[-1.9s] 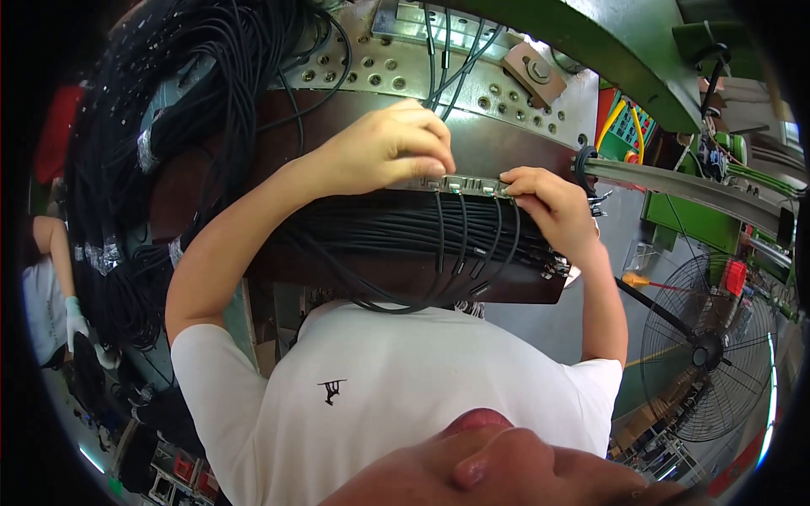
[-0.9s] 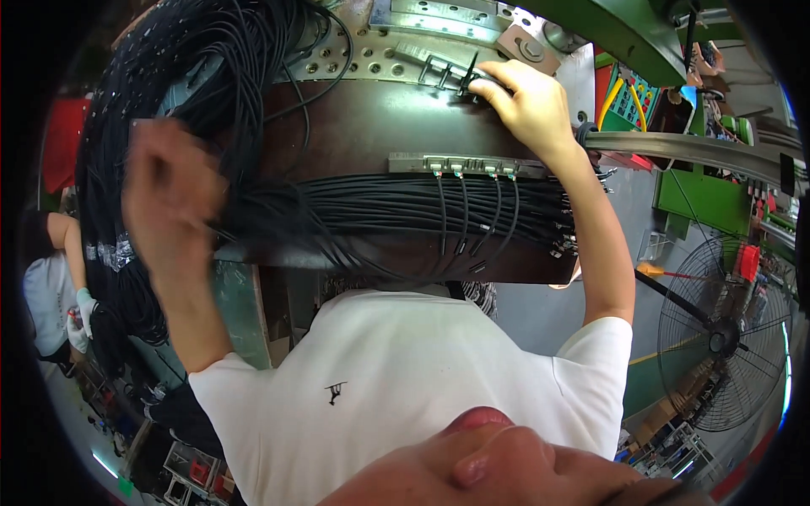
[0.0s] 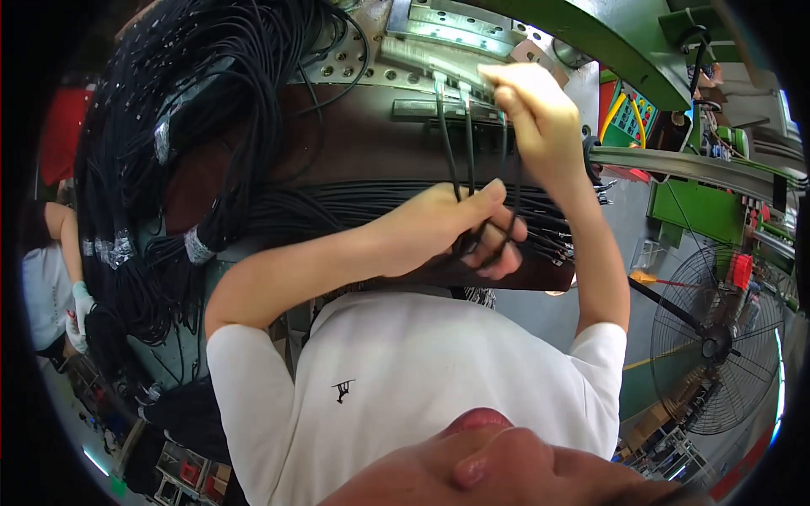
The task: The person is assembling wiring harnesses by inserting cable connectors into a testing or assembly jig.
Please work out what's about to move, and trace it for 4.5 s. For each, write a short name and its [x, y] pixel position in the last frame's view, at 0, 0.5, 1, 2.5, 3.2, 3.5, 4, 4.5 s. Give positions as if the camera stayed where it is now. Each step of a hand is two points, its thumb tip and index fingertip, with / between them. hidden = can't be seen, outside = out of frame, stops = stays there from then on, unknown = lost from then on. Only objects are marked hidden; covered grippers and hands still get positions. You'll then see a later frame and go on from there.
bunch of four black cables: [481, 228] [435, 104] [434, 136] [423, 131] stops
large tied bundle of black cables: [373, 206] [373, 206] [373, 206] [373, 206] [373, 206] [373, 206] [373, 206] [418, 203]
black pronged plastic runner: [466, 124] [466, 124] [466, 124] [466, 124] [466, 124] [466, 124] [475, 144] hidden
left hand: [490, 166]/[485, 182] [477, 12]/[485, 34] [431, 24]/[426, 19] [326, 305]/[330, 292] [307, 254]/[308, 246] [323, 266]/[322, 251] [442, 239]/[426, 168] [342, 179]/[338, 170]
right hand: [500, 97]/[490, 80] [522, 29]/[520, 20] [506, 47]/[504, 39] [605, 268]/[616, 259] [519, 268]/[523, 259] [524, 281]/[532, 273] [517, 147]/[527, 143] [483, 112]/[492, 94]

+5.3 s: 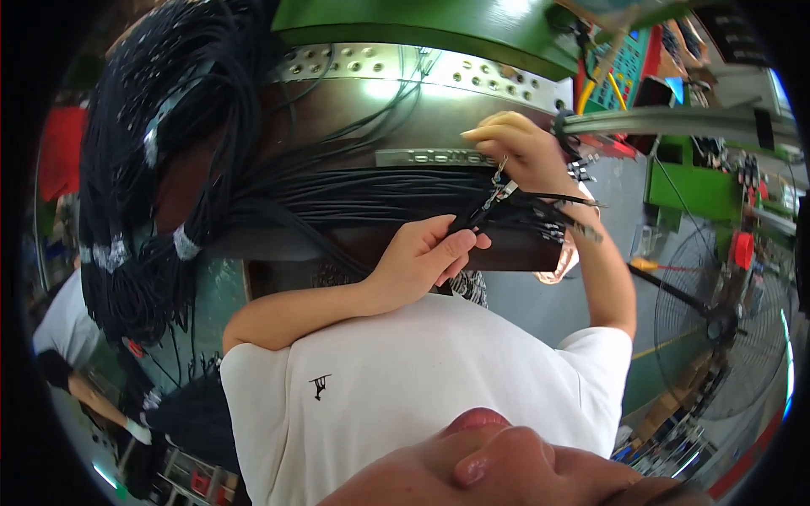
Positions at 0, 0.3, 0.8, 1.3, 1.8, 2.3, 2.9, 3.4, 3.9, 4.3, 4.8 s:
bunch of four black cables: [462, 228] [464, 221] [411, 219] [408, 214] [403, 239] [410, 238] [421, 238] [421, 229] [440, 234] [458, 229] [447, 239]
left hand: [473, 239]/[481, 255] [475, 232]/[475, 252] [416, 227]/[431, 243] [418, 220]/[427, 217] [392, 207]/[416, 216] [395, 199]/[422, 221] [398, 198]/[424, 206] [410, 193]/[432, 213] [429, 213]/[443, 245] [452, 243]/[459, 263] [392, 20]/[404, 29]
right hand: [488, 146]/[481, 134] [531, 252]/[502, 216] [625, 209]/[588, 183] [445, 198]/[436, 200] [439, 155]/[430, 143] [431, 160]/[437, 151] [460, 164]/[446, 143] [466, 176]/[449, 150] [484, 160]/[482, 152] [498, 156]/[500, 146] [504, 164]/[503, 156]

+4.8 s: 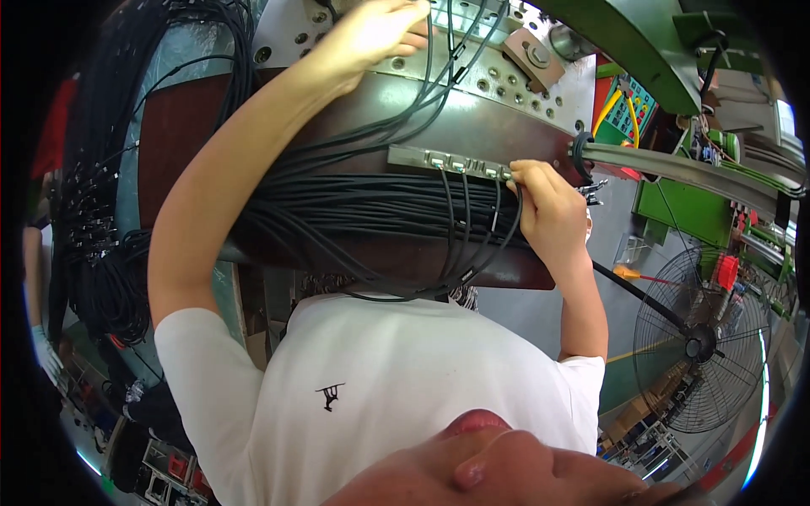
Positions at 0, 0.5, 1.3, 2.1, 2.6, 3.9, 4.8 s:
slotted metal jig bar: hidden [454, 6] [454, 6] [445, 72] [434, 89] stops
bunch of four black cables: [413, 114] [422, 103] [419, 102] [162, 120] hidden hidden hidden
bunch of four black cables: [462, 259] [462, 259] [462, 259] [462, 259] [448, 255] [408, 120] [418, 121]
black pronged plastic runner: hidden hidden hidden [441, 84] [435, 101] stops
left hand: [427, 12]/[437, 23] [467, 20]/[487, 46] [478, 36]/[490, 59] [95, 77]/[131, 76] [448, 178]/[441, 201] outside [401, 11]/outside
right hand: [523, 184]/[524, 177] [524, 184]/[520, 176] [541, 34]/[539, 25] [460, 91]/[474, 69] [471, 165]/[477, 147] [497, 29]/[491, 9] [492, 33]/[500, 29]

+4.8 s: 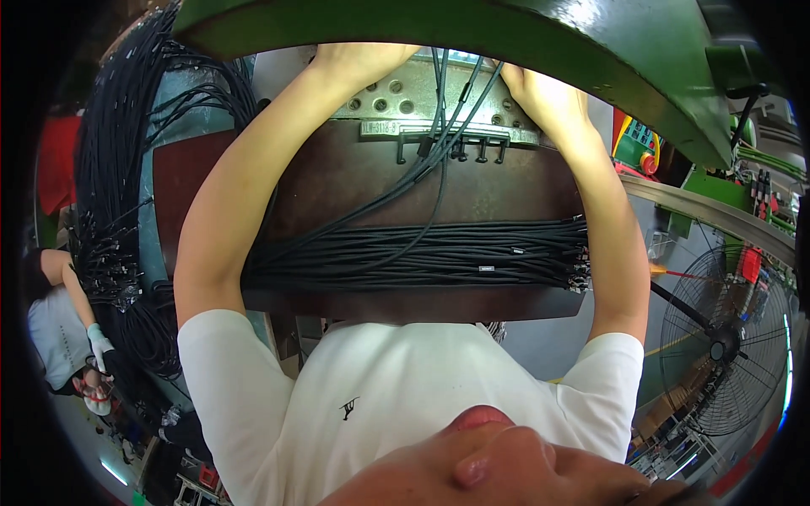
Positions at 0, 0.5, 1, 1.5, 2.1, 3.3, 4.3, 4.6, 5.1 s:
slotted metal jig bar: [451, 132] [451, 132] [451, 132] [451, 132] [451, 132] [451, 132] [451, 132] [457, 127] [508, 162]
bunch of four black cables: [437, 154] [440, 155] [434, 160] [434, 159] [413, 159] stops
large tied bundle of black cables: [405, 257] [405, 257] [405, 257] [405, 257] [405, 257] [405, 257] [405, 251] [402, 238] [426, 283]
left hand: [406, 37]/[403, 24] [409, 41]/[411, 22] [407, 45]/[408, 25] [408, 46]/[411, 23] [334, 349]/[339, 331] [431, 377]/[443, 347] [296, 224]/[292, 213] [289, 197]/[285, 190] [550, 268]/[522, 265]
right hand: [505, 56]/[512, 51] [509, 55]/[518, 47] [515, 55]/[519, 50] [519, 57]/[520, 50] [632, 278]/[649, 271] [519, 306]/[511, 292] [536, 241]/[560, 195] [497, 141]/[506, 116] [516, 162]/[508, 146]

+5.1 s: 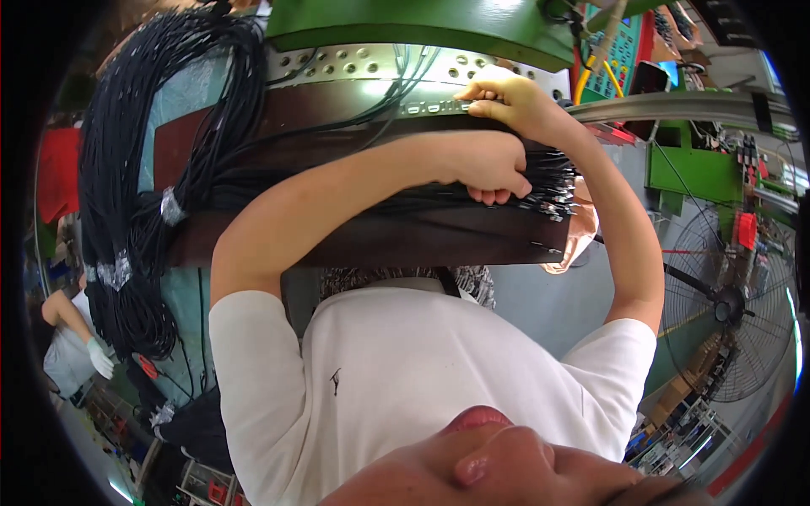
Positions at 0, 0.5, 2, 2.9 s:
slotted metal jig bar: [463, 108] [452, 150] [438, 148] [415, 159]
bunch of four black cables: [500, 192] [467, 221] [400, 194] [401, 209]
left hand: [519, 202]/[492, 203] [468, 236]/[480, 248] [405, 191]/[425, 186] [396, 194]/[419, 208]
right hand: [475, 113]/[467, 102] [586, 139]/[549, 123] [457, 159]/[457, 126] [418, 188]/[418, 188]

